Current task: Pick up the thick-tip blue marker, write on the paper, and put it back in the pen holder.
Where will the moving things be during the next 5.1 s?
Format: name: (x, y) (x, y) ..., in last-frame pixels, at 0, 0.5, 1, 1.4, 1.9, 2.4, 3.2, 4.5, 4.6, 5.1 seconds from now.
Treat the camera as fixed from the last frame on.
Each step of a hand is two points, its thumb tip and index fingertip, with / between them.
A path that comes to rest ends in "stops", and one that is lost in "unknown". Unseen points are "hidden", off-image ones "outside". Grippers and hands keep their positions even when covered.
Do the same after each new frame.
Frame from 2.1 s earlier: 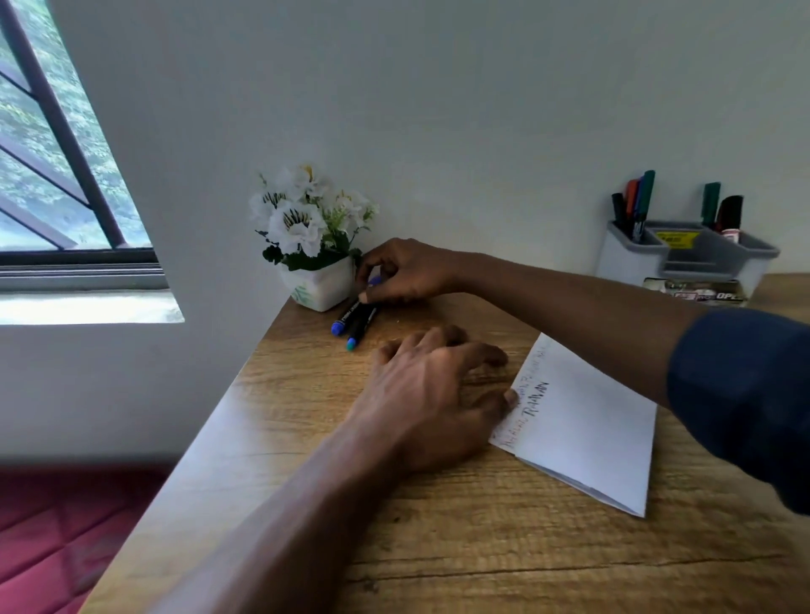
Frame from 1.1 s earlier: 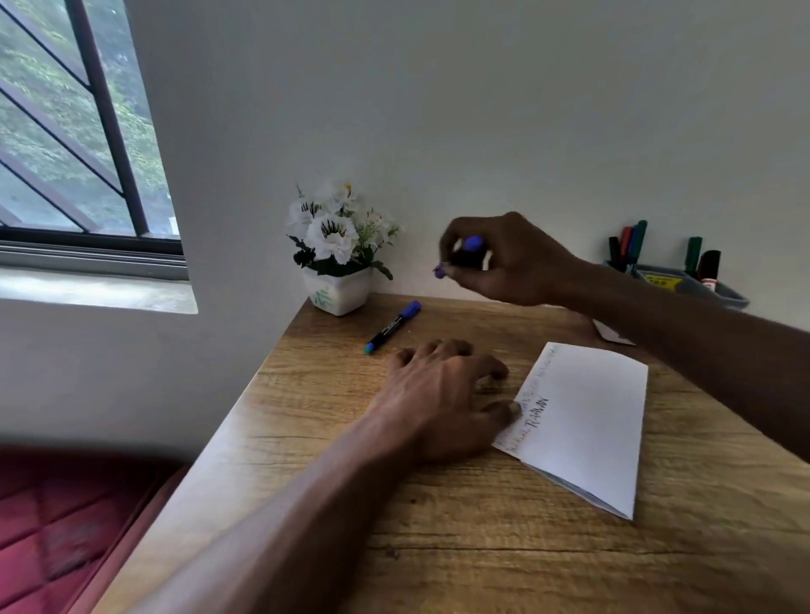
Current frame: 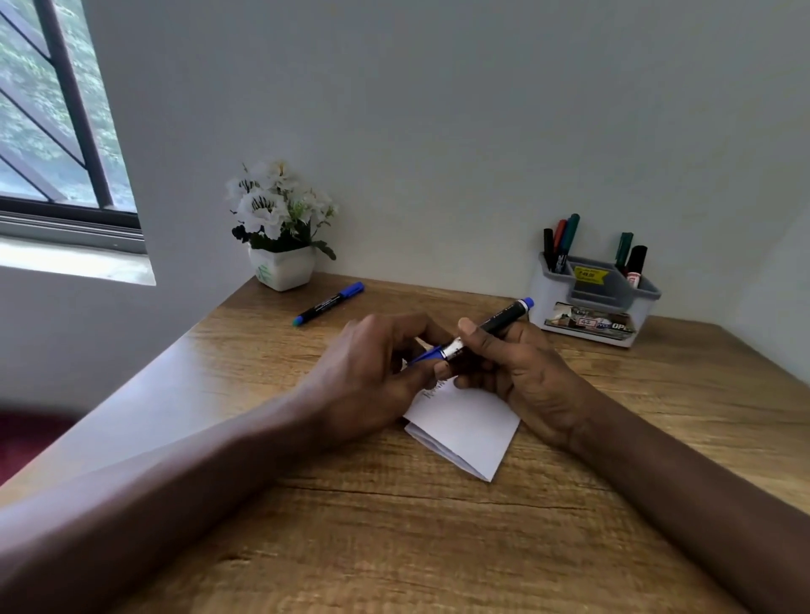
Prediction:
thick blue marker: (483, 330) (501, 317) (546, 295) (495, 383) (510, 357) (511, 356) (505, 360) (518, 348) stops
wide blue marker cap: (428, 357) (393, 331) (393, 361) stops
left hand: (443, 362)/(460, 345) (408, 345)/(405, 324) (420, 356)/(408, 330) (426, 383)/(400, 332) (419, 401)/(405, 340) stops
right hand: (460, 323)/(450, 340) (490, 295)/(472, 324) (520, 284)/(489, 300) (459, 396)/(454, 347) (459, 348)/(444, 351) (458, 371)/(471, 377) (452, 377)/(466, 382) (466, 354)/(479, 369) (461, 359)/(476, 372) (461, 359)/(477, 372)

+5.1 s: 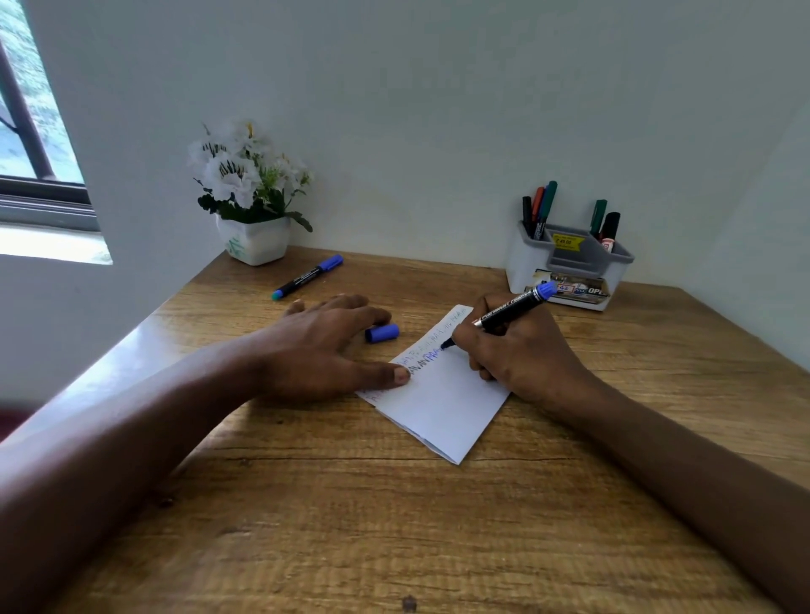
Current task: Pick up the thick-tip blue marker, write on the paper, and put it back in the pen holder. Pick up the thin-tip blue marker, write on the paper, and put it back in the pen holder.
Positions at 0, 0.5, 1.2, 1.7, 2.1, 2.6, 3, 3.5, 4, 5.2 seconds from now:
thick blue marker: (501, 315) (502, 314) (506, 313) (494, 318) (479, 323) (497, 320) (500, 319) (517, 289) (552, 258) (613, 225)
wide blue marker cap: (382, 333) (382, 333) (384, 333) (393, 319) (396, 321) (408, 316) (415, 321) (467, 249) (532, 224) (615, 206)
left hand: (406, 369)/(391, 312) (404, 369)/(392, 313) (395, 343)/(396, 317) (397, 326)/(412, 306) (403, 326)/(417, 312) (414, 325)/(427, 320) (420, 326)/(427, 325) (408, 327)/(404, 293) (399, 337)/(394, 304) (408, 337)/(399, 306)
right hand: (449, 326)/(466, 337) (453, 325)/(467, 336) (458, 317)/(457, 312) (477, 300)/(445, 304) (460, 320)/(458, 320) (491, 318)/(468, 312) (495, 314)/(472, 312) (556, 258)/(487, 264) (552, 272)/(564, 249) (612, 238)/(629, 231)

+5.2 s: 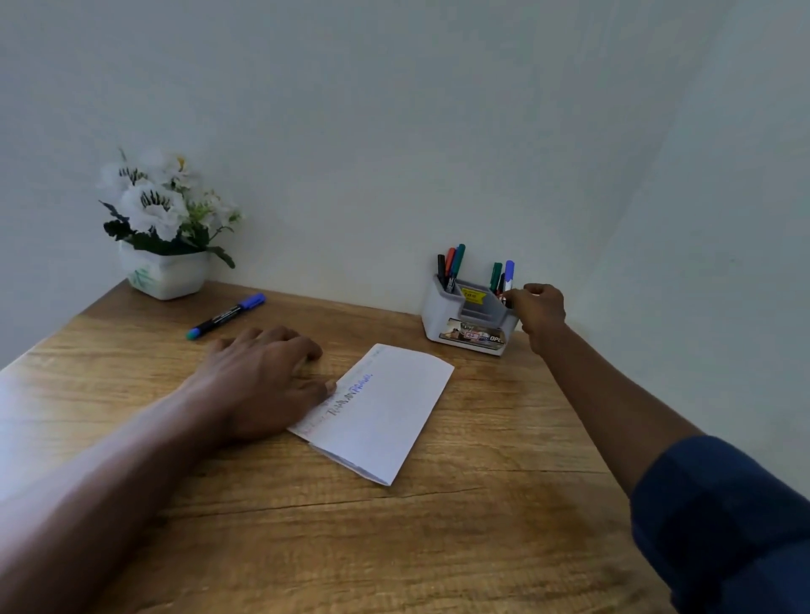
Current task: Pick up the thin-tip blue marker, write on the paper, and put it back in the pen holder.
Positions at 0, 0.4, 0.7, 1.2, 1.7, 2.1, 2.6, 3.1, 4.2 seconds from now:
thin blue marker: (225, 317) (225, 317) (225, 317) (226, 322) (400, 317) (405, 353) (397, 347) (435, 327) (422, 356)
slim blue marker cap: (252, 303) (252, 303) (252, 303) (302, 320) (366, 342) (343, 365) (347, 364) (302, 366) (295, 372)
left hand: (338, 379)/(327, 348) (340, 383)/(330, 349) (342, 383)/(328, 347) (340, 382)/(325, 346) (340, 379)/(330, 339) (361, 372)/(376, 350) (347, 369)/(362, 363) (313, 369)/(317, 348) (333, 392)/(297, 341)
right hand: (506, 295)/(519, 290) (432, 272)/(424, 261) (300, 281)/(279, 272) (253, 308)/(214, 300) (378, 333)/(384, 319) (369, 350)/(376, 353) (383, 330)/(369, 348) (414, 315)/(396, 322) (375, 358)/(370, 360)

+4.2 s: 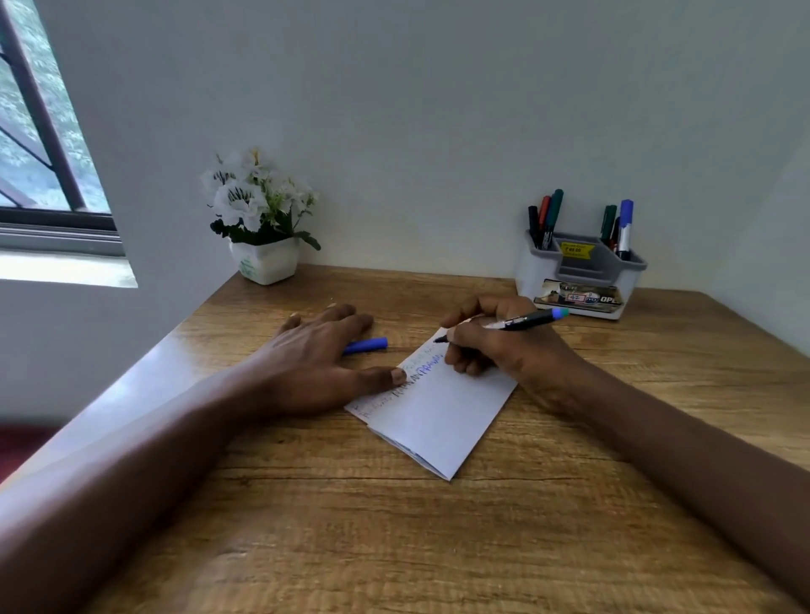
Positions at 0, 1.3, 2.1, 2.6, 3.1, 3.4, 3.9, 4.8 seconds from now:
thin blue marker: (506, 325) (494, 309) (498, 306) (500, 304) (502, 304) (504, 302) (507, 301) (518, 323)
slim blue marker cap: (366, 346) (366, 346) (366, 346) (366, 346) (366, 346) (366, 346) (366, 346) (384, 313)
left hand: (402, 366)/(375, 315) (402, 370)/(379, 317) (402, 371)/(380, 319) (401, 371)/(379, 319) (400, 371)/(380, 318) (401, 372)/(380, 318) (399, 370)/(379, 317) (382, 319)/(386, 311)
right hand: (450, 329)/(445, 332) (448, 330)/(469, 339) (451, 327)/(466, 337) (456, 322)/(467, 334) (456, 321)/(467, 332) (458, 320)/(468, 330) (462, 317)/(468, 327) (472, 311)/(452, 310)

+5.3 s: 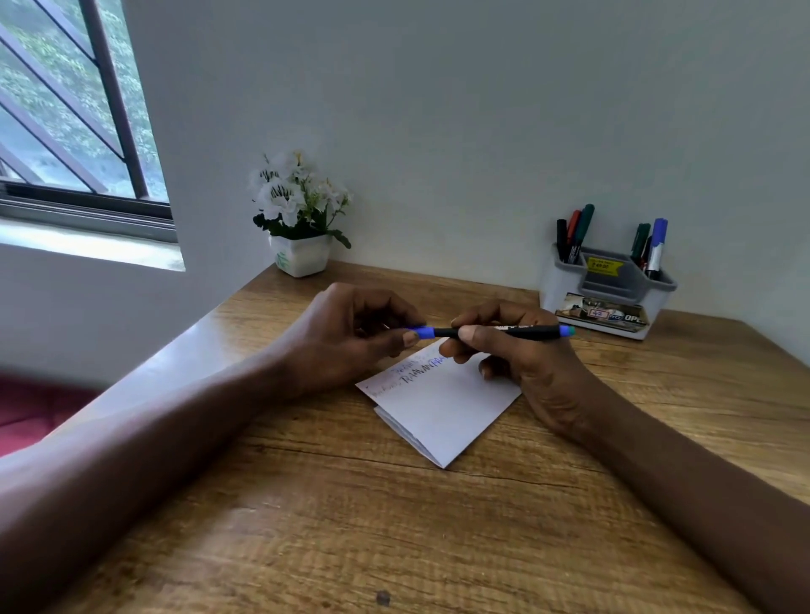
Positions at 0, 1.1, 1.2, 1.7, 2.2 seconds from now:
thin blue marker: (499, 332) (527, 293) (555, 292) (702, 226) (665, 256)
slim blue marker cap: (420, 333) (524, 239) (549, 245) (739, 183) (667, 242)
left hand: (416, 336)/(425, 325) (415, 347)/(411, 316) (416, 352)/(409, 320) (417, 358)/(416, 323) (410, 356)/(417, 324)
right hand: (463, 328)/(455, 325) (546, 263)/(513, 251) (557, 271)/(538, 251) (695, 225)/(775, 149) (657, 253)/(674, 226)

